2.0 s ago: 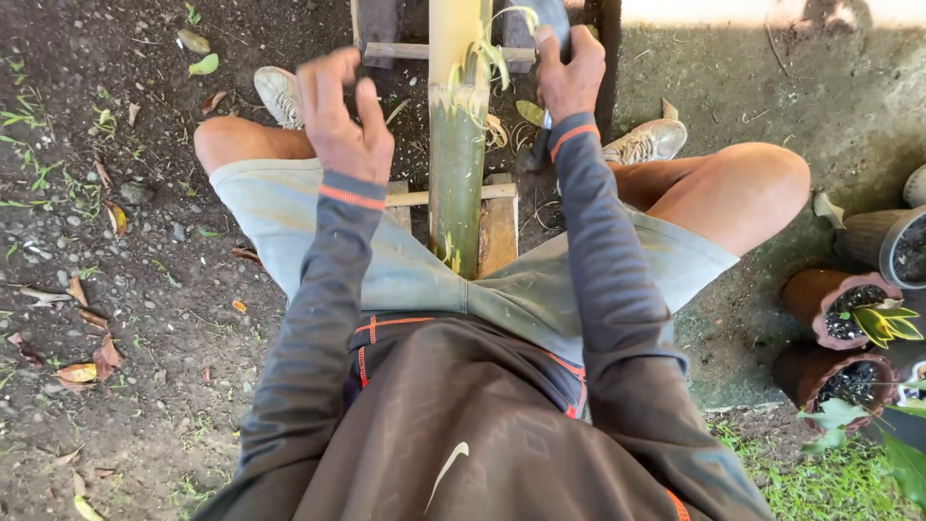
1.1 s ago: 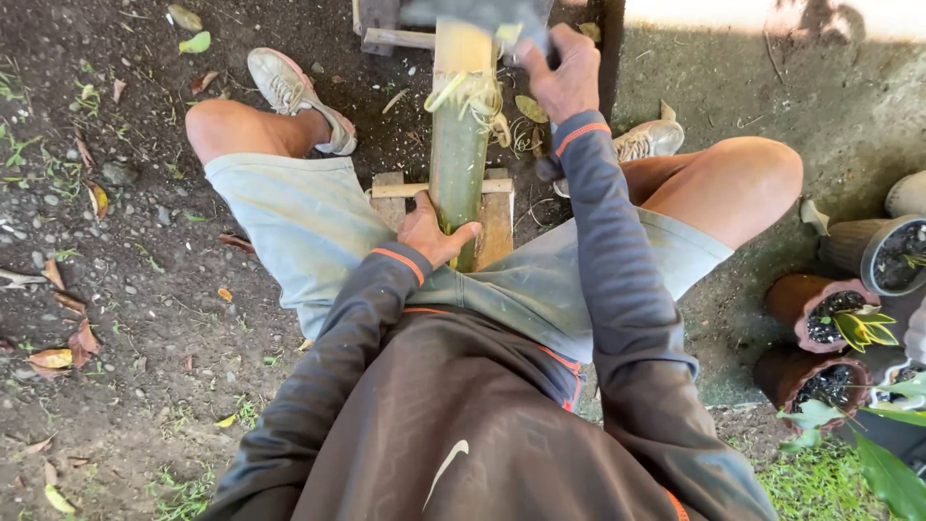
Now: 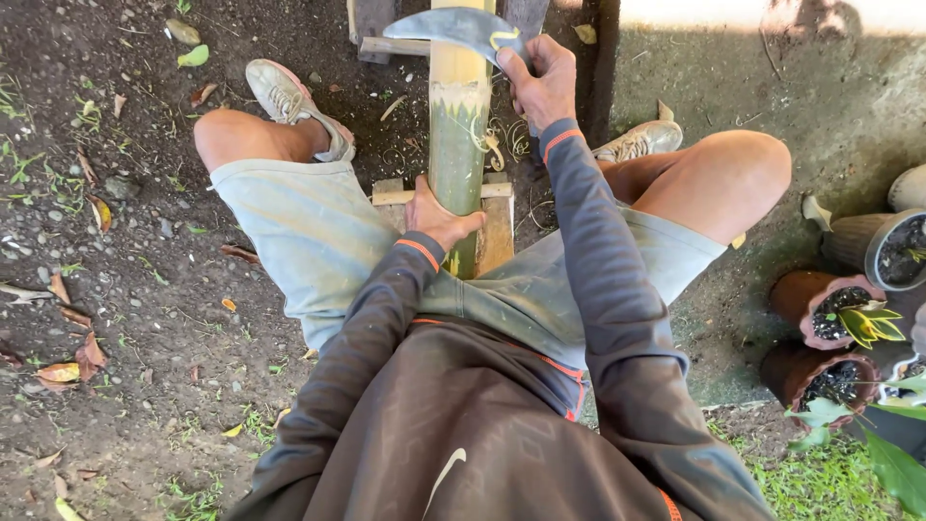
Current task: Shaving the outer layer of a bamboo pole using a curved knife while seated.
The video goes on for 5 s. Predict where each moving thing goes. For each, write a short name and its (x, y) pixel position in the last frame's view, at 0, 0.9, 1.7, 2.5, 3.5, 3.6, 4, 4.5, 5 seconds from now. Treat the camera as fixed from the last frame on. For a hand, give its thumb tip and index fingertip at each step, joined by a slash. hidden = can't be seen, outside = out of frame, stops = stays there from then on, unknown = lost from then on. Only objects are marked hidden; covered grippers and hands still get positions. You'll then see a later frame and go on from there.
curved knife: (480, 32) (464, 3) outside outside (491, 53) (490, 73) (510, 22) (480, 48) (478, 4)
bamboo pole: (459, 133) (458, 102) (452, 112) (452, 112) (452, 112) (452, 112) (449, 118) (461, 114) (461, 105)
left hand: (481, 215)/(430, 183) (489, 207)/(436, 173) outside outside (455, 61)/(444, 52) (457, 77)/(442, 65) (493, 194)/(426, 151) (485, 202)/(435, 174) (481, 201)/(431, 176)
right hand: (498, 53)/(514, 70) (483, 34)/(496, 7) outside outside (500, 67)/(507, 50) (500, 85)/(506, 67) (531, 54)/(537, 44) (497, 71)/(485, 73) (495, 41)/(483, 45)

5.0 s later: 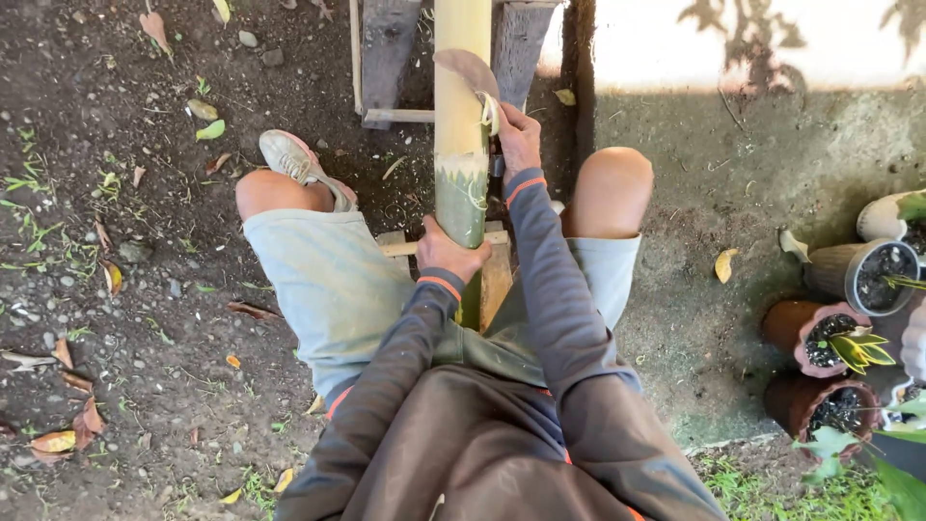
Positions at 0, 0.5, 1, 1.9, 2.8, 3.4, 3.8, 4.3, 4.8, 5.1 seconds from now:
curved knife: (476, 75) (465, 62) (485, 37) (496, 106) (498, 47) (504, 122) (498, 30) (502, 136) (500, 33) (499, 90)
left hand: (487, 241)/(440, 221) (481, 242)/(434, 219) (455, 195)/(427, 173) (439, 134)/(426, 131) (441, 58)/(430, 56) (443, 130)/(436, 128) (440, 42)/(431, 43) (446, 148)/(439, 144) (440, 37)/(431, 25) (441, 103)/(435, 103)
right hand: (492, 104)/(481, 107) (487, 88)/(478, 90) (502, 52)/(525, 56) (506, 122)/(532, 107) (509, 67)/(539, 44) (510, 130)/(535, 111) (509, 50)/(532, 35) (515, 149)/(533, 131) (510, 53)/(530, 44) (513, 108)/(529, 95)

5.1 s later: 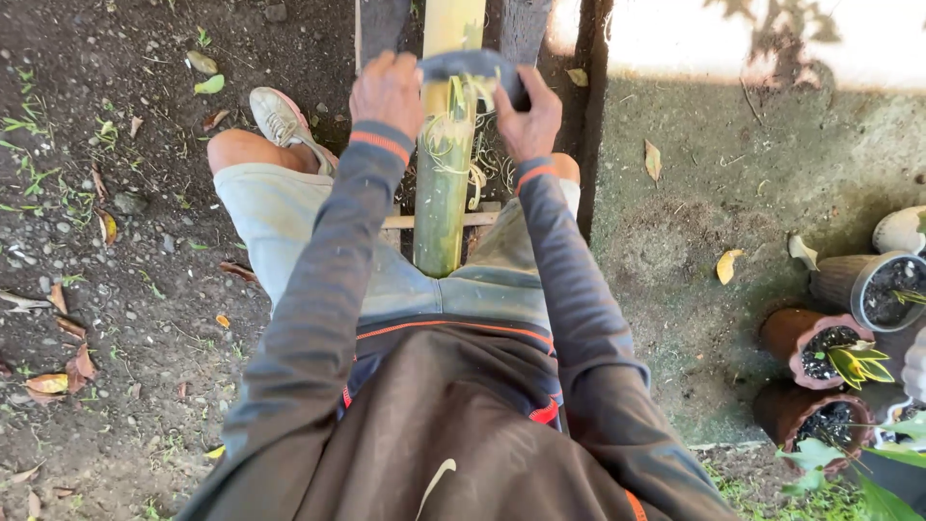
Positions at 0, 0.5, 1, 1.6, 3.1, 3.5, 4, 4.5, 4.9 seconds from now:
curved knife: (479, 65) (484, 40) (486, 22) (484, 111) (490, 60) (476, 12) (473, 27) (485, 110) outside
bamboo pole: (446, 140) (446, 140) (446, 140) (446, 140) (449, 150) (467, 146) stops
left hand: (417, 74)/(411, 74) (416, 48)/(413, 50) (417, 30)/(415, 26) (415, 118)/(404, 86) (459, 263)/(448, 228) (405, 73)/(387, 54) (413, 47)/(401, 32) (426, 120)/(416, 107) (440, 5)/outside
right hand: (492, 85)/(510, 73) (491, 58)/(513, 53) (495, 39)/(515, 32) (503, 136)/(506, 125) (515, 97)/(521, 108) (499, 36)/(520, 29) (491, 50)/(508, 12) (500, 122)/(514, 92) (516, 10)/outside

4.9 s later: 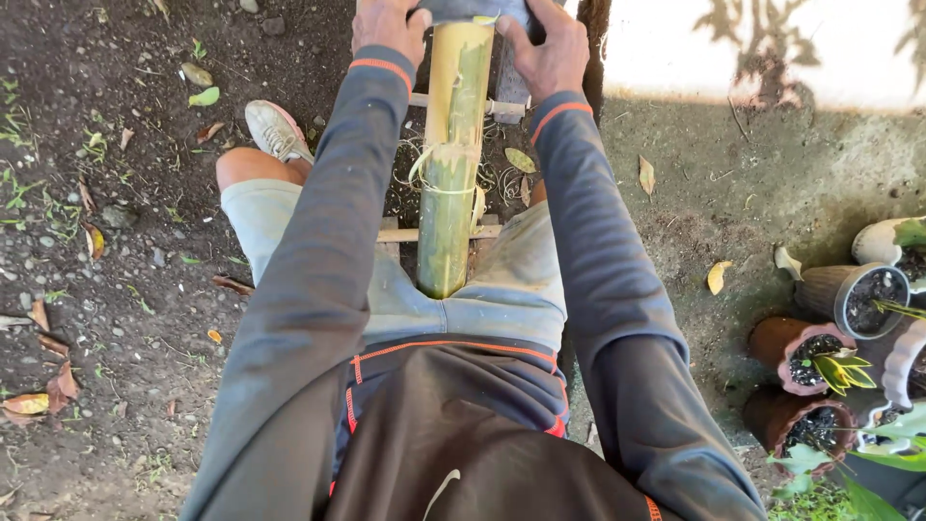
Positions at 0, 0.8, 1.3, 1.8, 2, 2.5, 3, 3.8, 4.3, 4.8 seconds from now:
curved knife: (483, 7) (484, 102) (488, 21) (484, 122) (488, 75) (494, 33) (487, 111) (492, 55) (489, 129) (467, 146)
left hand: (426, 16)/(414, 0) (426, 105)/(416, 99) unknown
right hand: (501, 24)/outside (496, 121)/(517, 92) (508, 36)/(532, 13) (493, 137)/(513, 111) (499, 93)/(520, 64) (507, 61)/(533, 32) (497, 125)/(519, 100) (501, 78)/(527, 50) (500, 151)/(519, 127) (498, 141)/(516, 137)

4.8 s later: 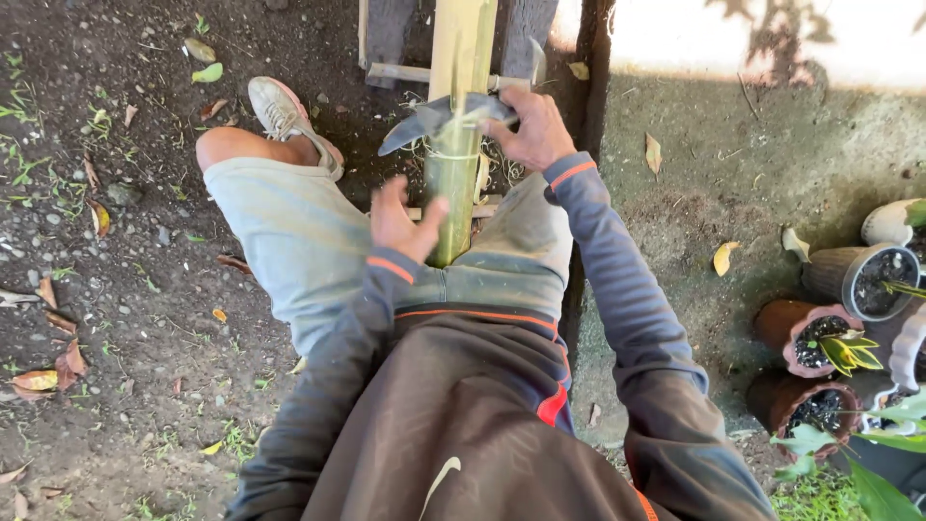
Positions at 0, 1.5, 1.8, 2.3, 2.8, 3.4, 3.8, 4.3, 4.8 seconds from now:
curved knife: (460, 111) (483, 80) (542, 29) (693, 7) outside outside (463, 80) outside (472, 45)
bamboo pole: (454, 142) (454, 142) (454, 142) (433, 124) (445, 120) stops
left hand: (440, 197)/(403, 178) (426, 121)/(400, 97) (394, 124)/(403, 132) (433, 157)/(405, 129) (422, 110)/(380, 77) outside (419, 86)/(407, 74) outside (419, 57)/(407, 53)
right hand: (491, 106)/(510, 101) (501, 115)/(526, 127) (556, 81)/(577, 96) (715, 62)/(739, 10) outside outside (471, 91)/(509, 84) outside (485, 61)/(522, 68)

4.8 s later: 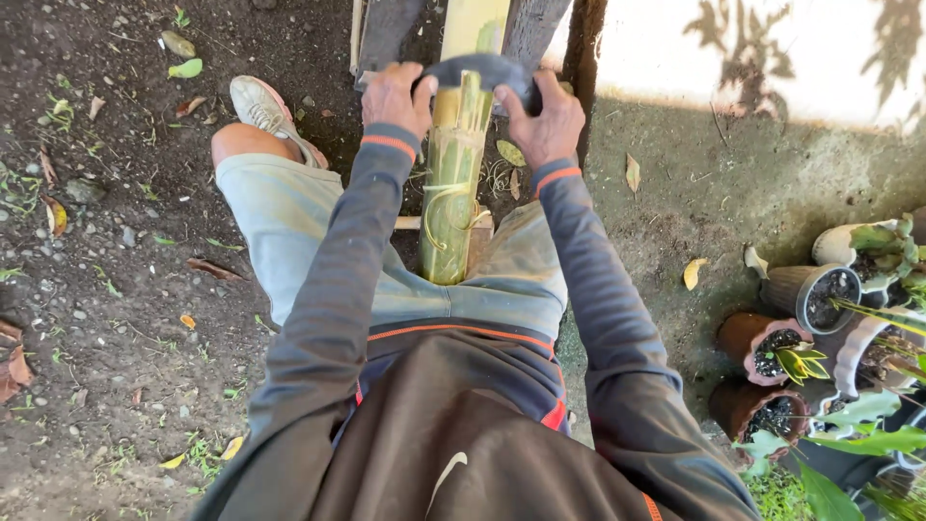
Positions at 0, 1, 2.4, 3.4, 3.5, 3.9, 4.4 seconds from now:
curved knife: (483, 72) (482, 103) (489, 23) (478, 119) (491, 78) (512, 35) (511, 19)
left hand: (430, 79)/(417, 74) (421, 113)/(408, 111) (429, 30)/(421, 16) (380, 39)/(385, 20) (390, 43)/(394, 27) (460, 111)/(441, 110) (448, 101)/(446, 111)
right hand: (496, 89)/(530, 98) (491, 114)/(525, 121) (503, 40)/(539, 44) (497, 131)/(526, 138) (518, 104)/(545, 127) (524, 57)/(550, 89) (518, 37)/(551, 67)

